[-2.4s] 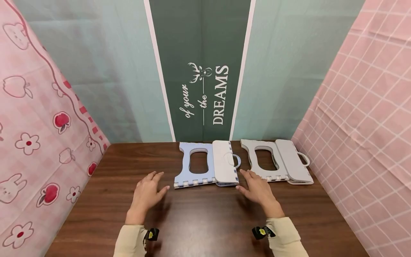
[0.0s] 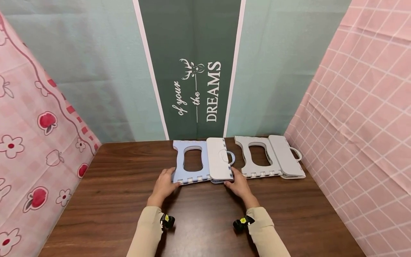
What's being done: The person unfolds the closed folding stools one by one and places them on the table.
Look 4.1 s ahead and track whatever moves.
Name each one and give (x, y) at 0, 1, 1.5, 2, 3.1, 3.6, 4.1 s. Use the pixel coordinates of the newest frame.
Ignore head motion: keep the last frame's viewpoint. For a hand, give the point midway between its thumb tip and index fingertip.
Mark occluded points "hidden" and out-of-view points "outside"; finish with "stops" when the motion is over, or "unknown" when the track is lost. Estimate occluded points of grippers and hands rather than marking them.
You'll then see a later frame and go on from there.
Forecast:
left hand: (180, 177) (179, 180) (180, 182) (178, 184) (175, 186) (172, 188) (170, 189)
right hand: (233, 176) (232, 176) (233, 179) (232, 182) (229, 178) (226, 176) (223, 173)

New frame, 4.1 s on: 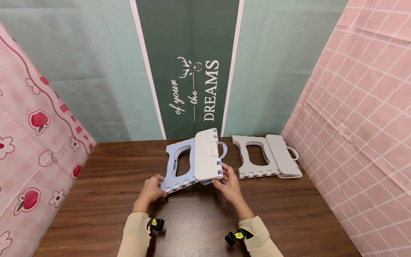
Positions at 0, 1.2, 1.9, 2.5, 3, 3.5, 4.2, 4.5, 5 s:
blue and white folding stool: (193, 161) (187, 159) (183, 158) (180, 156) (176, 155) (172, 154) (168, 153) (166, 153) (161, 151)
left hand: (167, 190) (163, 192) (162, 193) (161, 192) (160, 192) (160, 192) (159, 190) stops
right hand: (221, 174) (211, 170) (202, 168) (196, 165) (187, 164) (180, 162) (172, 160) (169, 159) (161, 158)

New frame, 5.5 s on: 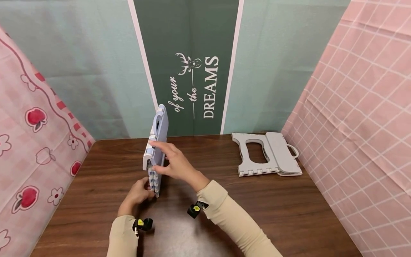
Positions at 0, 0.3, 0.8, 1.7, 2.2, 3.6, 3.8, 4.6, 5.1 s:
left hand: (155, 191) (155, 191) (155, 190) (155, 191) (154, 191) (151, 181) stops
right hand: (154, 156) (151, 157) (150, 157) (144, 156) (144, 156) (144, 157) (144, 157) (156, 164) (159, 175)

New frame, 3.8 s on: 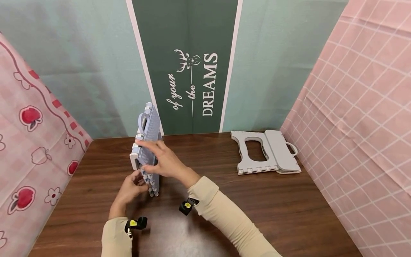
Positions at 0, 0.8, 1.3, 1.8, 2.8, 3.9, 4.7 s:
left hand: (150, 181) (151, 181) (151, 182) (151, 182) (150, 182) (145, 182) (140, 181)
right hand: (143, 156) (155, 163) (157, 174) (158, 183) (156, 184) (164, 183) (166, 183)

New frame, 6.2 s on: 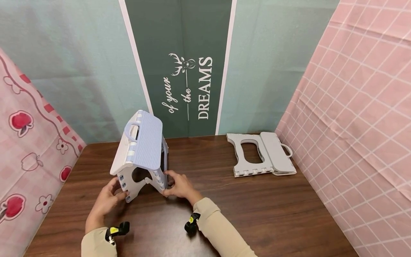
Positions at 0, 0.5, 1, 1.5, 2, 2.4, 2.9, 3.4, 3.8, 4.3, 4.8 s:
left hand: (129, 187) (128, 187) (126, 187) (125, 187) (125, 187) (125, 187) (125, 185) (120, 182) (112, 179) (113, 173) (118, 169)
right hand: (166, 185) (166, 185) (167, 185) (166, 185) (167, 185) (167, 185) (165, 184) (166, 179) (167, 176) (165, 168) (158, 163)

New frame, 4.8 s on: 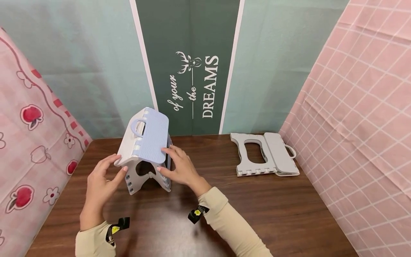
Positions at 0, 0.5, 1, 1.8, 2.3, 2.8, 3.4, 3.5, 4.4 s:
left hand: (124, 165) (127, 159) (132, 153) (133, 152) (134, 154) (135, 154) (137, 155) (138, 155) (138, 158)
right hand: (163, 160) (155, 156) (148, 152) (146, 153) (146, 154) stops

